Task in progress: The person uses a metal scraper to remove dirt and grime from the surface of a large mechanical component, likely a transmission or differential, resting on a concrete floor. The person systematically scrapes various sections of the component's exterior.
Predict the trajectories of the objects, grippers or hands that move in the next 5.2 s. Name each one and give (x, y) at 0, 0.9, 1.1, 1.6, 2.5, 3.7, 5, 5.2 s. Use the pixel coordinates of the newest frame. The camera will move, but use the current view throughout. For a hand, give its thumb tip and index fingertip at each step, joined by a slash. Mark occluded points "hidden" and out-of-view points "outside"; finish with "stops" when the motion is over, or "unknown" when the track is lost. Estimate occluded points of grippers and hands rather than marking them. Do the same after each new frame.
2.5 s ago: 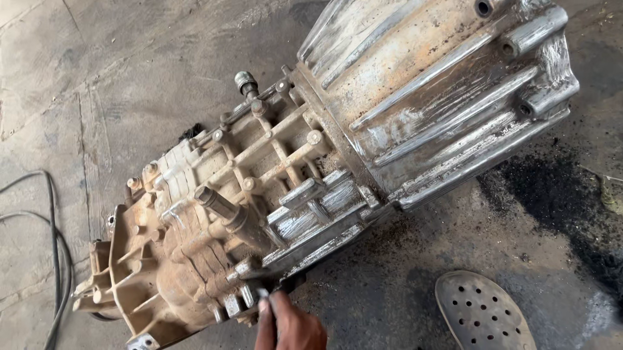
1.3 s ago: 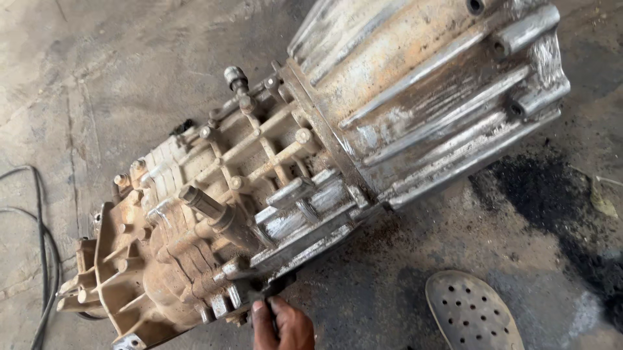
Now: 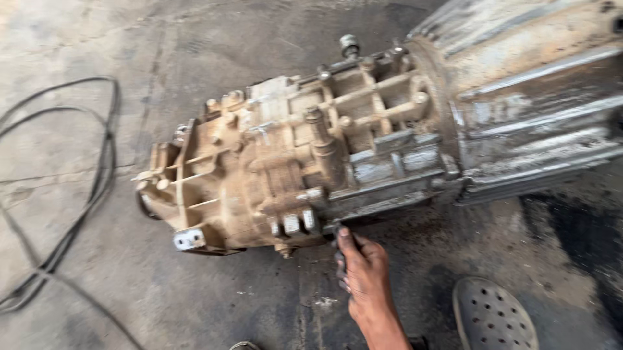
left hand: (321, 269)/(314, 275) (345, 253)/(340, 250) (345, 251)/(340, 243) (333, 254)/(328, 244) (336, 253)/(330, 243) (335, 255)/(334, 256) (344, 257)/(335, 253) (349, 263)/(338, 267)
right hand: (341, 235)/(339, 259) (348, 246)/(345, 248) (341, 246)/(342, 243) (331, 249)/(333, 241) (338, 248)/(339, 239) (336, 251)/(336, 260) (347, 241)/(337, 248) (346, 236)/(342, 256)

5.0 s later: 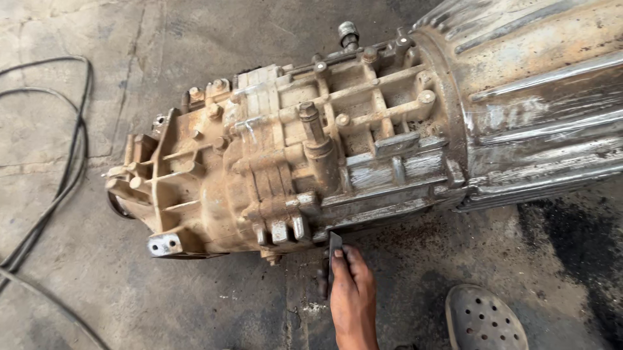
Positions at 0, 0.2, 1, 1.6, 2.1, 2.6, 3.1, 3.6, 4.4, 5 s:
left hand: (332, 265)/(323, 261) (337, 272)/(326, 277) (316, 262)/(313, 276) (329, 259)/(322, 274) (319, 259)/(314, 272) (328, 255)/(328, 278) (328, 259)/(321, 269) (342, 253)/(340, 248) (333, 260)/(326, 256) (331, 259)/(326, 257)
right hand: (338, 252)/(326, 259) (336, 245)/(332, 267) (336, 243)/(330, 269) (335, 240)/(332, 270) (331, 241)/(328, 275) (341, 241)/(333, 270) (343, 245)/(332, 262) (347, 248)/(343, 247) (342, 256)/(340, 256) (345, 252)/(341, 252)

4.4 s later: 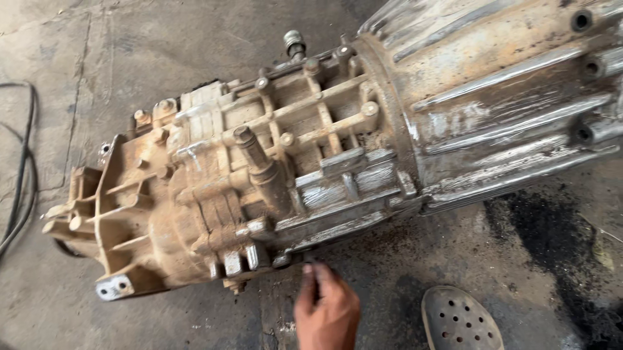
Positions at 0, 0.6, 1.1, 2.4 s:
small metal scraper blade: (310, 262) (307, 259) (328, 255) (311, 254)
right hand: (313, 271)/(313, 270) (316, 267)/(313, 266) (322, 265)/(319, 264) (323, 260)/(322, 265)

